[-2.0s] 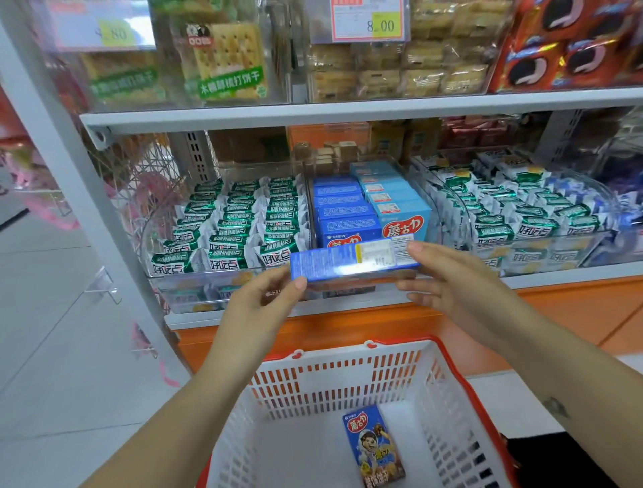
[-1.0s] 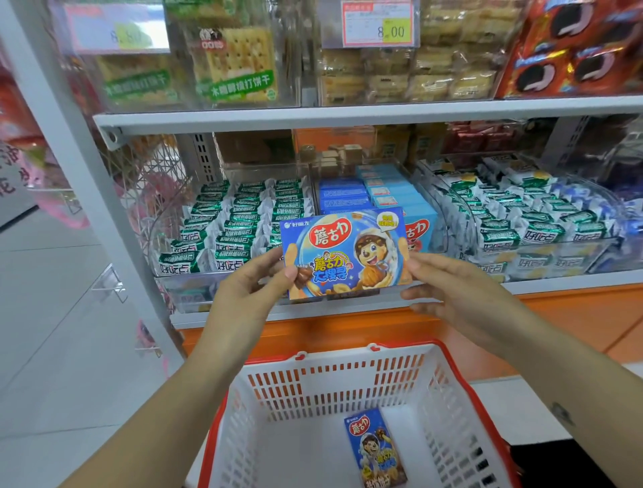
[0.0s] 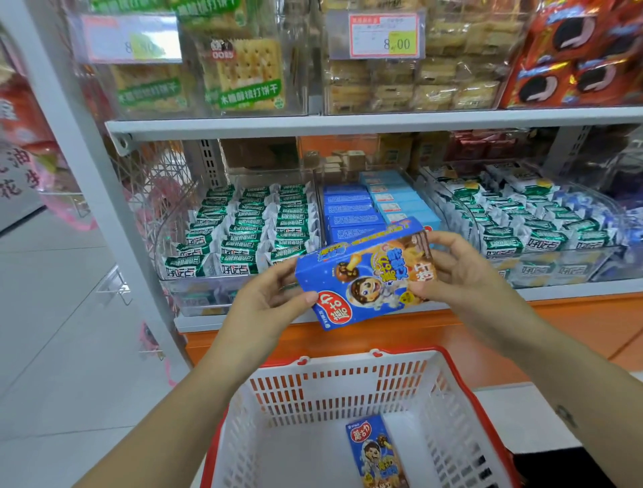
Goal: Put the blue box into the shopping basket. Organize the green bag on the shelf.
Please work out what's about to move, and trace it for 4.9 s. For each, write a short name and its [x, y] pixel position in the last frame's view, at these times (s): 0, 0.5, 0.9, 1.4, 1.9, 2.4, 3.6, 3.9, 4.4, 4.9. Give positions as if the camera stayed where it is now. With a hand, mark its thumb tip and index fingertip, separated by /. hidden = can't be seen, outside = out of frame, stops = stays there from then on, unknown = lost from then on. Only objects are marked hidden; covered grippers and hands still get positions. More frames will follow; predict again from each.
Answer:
blue biscuit box: [366, 274] [355, 273] [339, 303] [375, 217] [355, 175] [339, 176] stops
left hand: [314, 296]/[311, 259] [307, 299]/[304, 264] [348, 306]/[345, 239] [334, 237]/[331, 186] [323, 227]/[330, 207] [344, 236]/[346, 222] [349, 231]/[342, 198] [338, 225]/[332, 196] [259, 272]/[256, 244] [257, 249]/[245, 208]
right hand: [406, 288]/[410, 248] [400, 289]/[396, 244] [372, 315]/[362, 248] [394, 232]/[389, 190] [369, 182]/[367, 161] [359, 181]/[361, 162] [409, 229]/[398, 200] [388, 225]/[379, 194] [300, 255]/[295, 228] [298, 237]/[300, 226]

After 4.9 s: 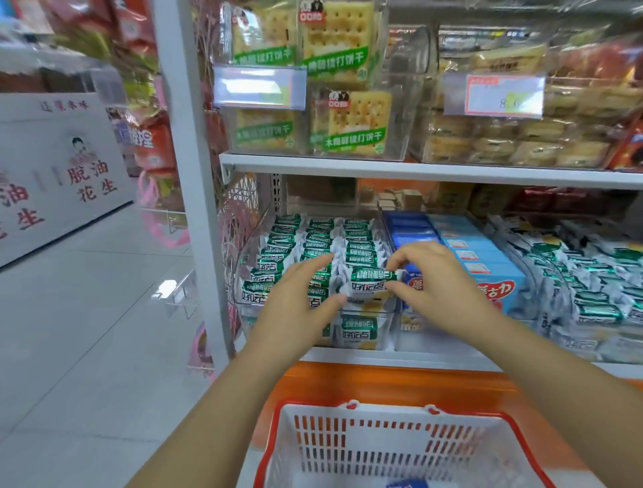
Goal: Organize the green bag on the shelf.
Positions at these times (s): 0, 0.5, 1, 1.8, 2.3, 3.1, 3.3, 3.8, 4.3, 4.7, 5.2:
green and white cracker packet: [369, 283] [376, 309] [373, 305] [371, 304] [377, 295] [386, 289] [386, 296] [383, 297] [382, 301] [351, 302] [292, 245]
left hand: [344, 287]/[334, 244] [380, 314]/[380, 287] [366, 300]/[357, 284] [359, 294]/[355, 282] [364, 294]/[355, 285] [347, 270]/[359, 283] [360, 280]/[366, 294] [363, 305]/[355, 268] [358, 300]/[361, 283] [324, 289]/[328, 288] [255, 257]/[258, 230]
right hand: [382, 279]/[386, 268] [397, 291]/[402, 295] [399, 293]/[399, 287] [397, 304]/[394, 290] [402, 298]/[391, 287] [410, 293]/[415, 285] [417, 286]/[408, 289] [415, 289]/[414, 286] [407, 296]/[393, 277] [353, 310]/[353, 285] [297, 250]/[304, 242]

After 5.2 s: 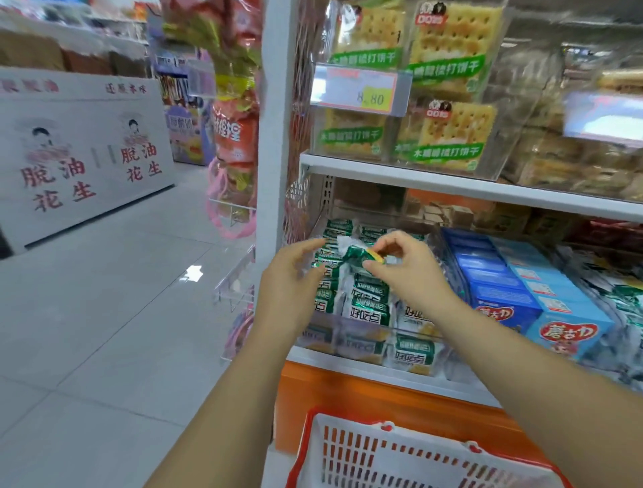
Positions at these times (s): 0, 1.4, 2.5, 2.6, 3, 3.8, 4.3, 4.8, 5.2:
green and white cracker packet: [360, 255] [342, 218] stops
green and white cracker packet: [417, 318] [420, 309] [513, 371] [522, 373] [519, 391] [527, 382] [534, 398] [531, 389] [526, 376]
left hand: [322, 263]/[329, 236] [317, 276]/[320, 253] [482, 353]/[454, 338] [486, 354]/[463, 346] [470, 359]/[466, 367] [478, 377]/[474, 362] [485, 366]/[500, 382] [487, 368]/[495, 355] [473, 361]/[487, 361]
right hand: [362, 261]/[373, 253] [411, 306]/[407, 285] [527, 375]/[533, 375] [539, 369]/[544, 379] [538, 378]/[535, 393] [550, 396]/[527, 379] [544, 376]/[535, 392] [541, 386]/[550, 389] [552, 373]/[540, 375]

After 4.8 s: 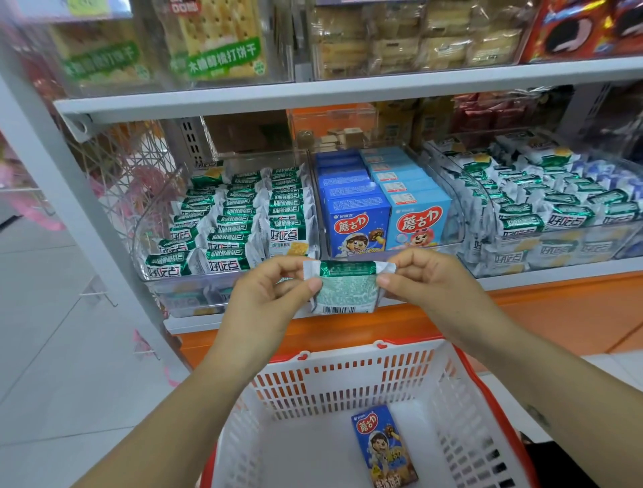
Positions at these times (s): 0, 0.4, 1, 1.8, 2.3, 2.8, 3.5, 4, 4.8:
green and white cracker packet: [348, 286] [346, 274] [280, 249] [193, 186] [191, 177] stops
green and white cracker packet: [288, 237] [288, 237] [288, 237] [288, 237] [288, 237] [289, 237] [233, 243] [217, 236] [221, 243]
left hand: [321, 278]/[322, 265] [311, 276]/[319, 272] [274, 259]/[255, 234] [129, 241]/[126, 222] [131, 241]/[134, 225] [138, 245]/[142, 224] [215, 247]/[221, 235] [197, 239]/[204, 228] [193, 235]/[197, 245]
right hand: [372, 278]/[377, 279] [380, 263]/[369, 268] [312, 267]/[311, 248] [202, 191]/[196, 172] [215, 196]/[205, 181] [281, 250]/[283, 222] [228, 265]/[213, 208] [236, 225]/[248, 225] [228, 221]/[240, 232]

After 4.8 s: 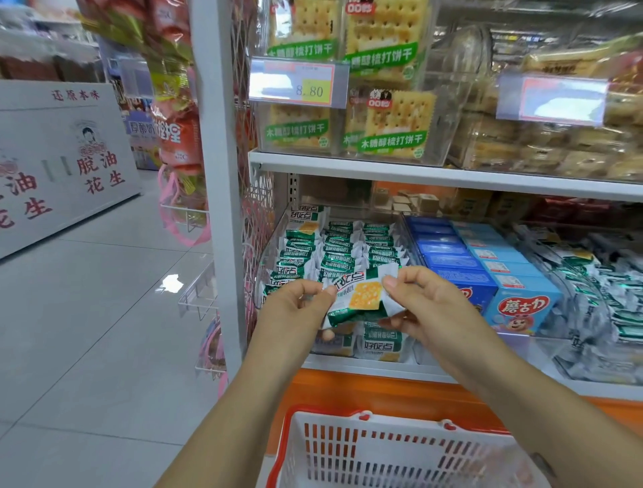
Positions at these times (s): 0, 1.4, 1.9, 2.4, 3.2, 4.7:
green and white cracker packet: [360, 295] [370, 302] [380, 301] [360, 292] [314, 268] [298, 228]
green and white cracker packet: hidden hidden hidden hidden [364, 276] [381, 279]
left hand: [331, 281]/[332, 290] [345, 286]/[340, 276] [359, 304]/[350, 278] [338, 284]/[331, 271] [306, 266]/[310, 258] [280, 277]/[279, 259]
right hand: [377, 278]/[381, 289] [389, 288]/[393, 280] [400, 294]/[408, 300] [386, 292]/[390, 274] [319, 287]/[319, 248] [373, 283]/[370, 254]

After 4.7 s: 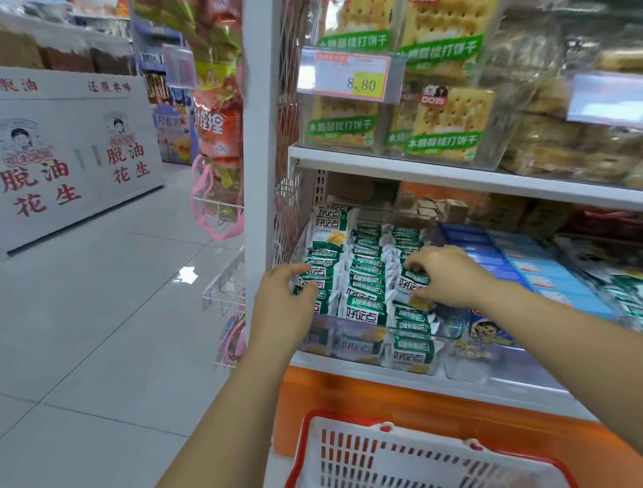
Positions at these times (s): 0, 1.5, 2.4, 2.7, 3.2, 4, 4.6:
green and white cracker packet: [413, 286] [391, 285] [397, 284] [398, 286] [408, 302] [410, 293] [392, 284]
left hand: [312, 278]/[311, 258] [374, 273]/[375, 286] [366, 280]/[360, 267] [363, 286]/[361, 272] [383, 282]/[382, 291] [370, 273]/[377, 286] [372, 297]/[365, 272]
right hand: [405, 289]/[402, 260] [413, 289]/[425, 302] [425, 284]/[434, 300] [424, 284]/[418, 283] [430, 289]/[436, 300] [432, 303]/[446, 284] [397, 302]/[410, 258]

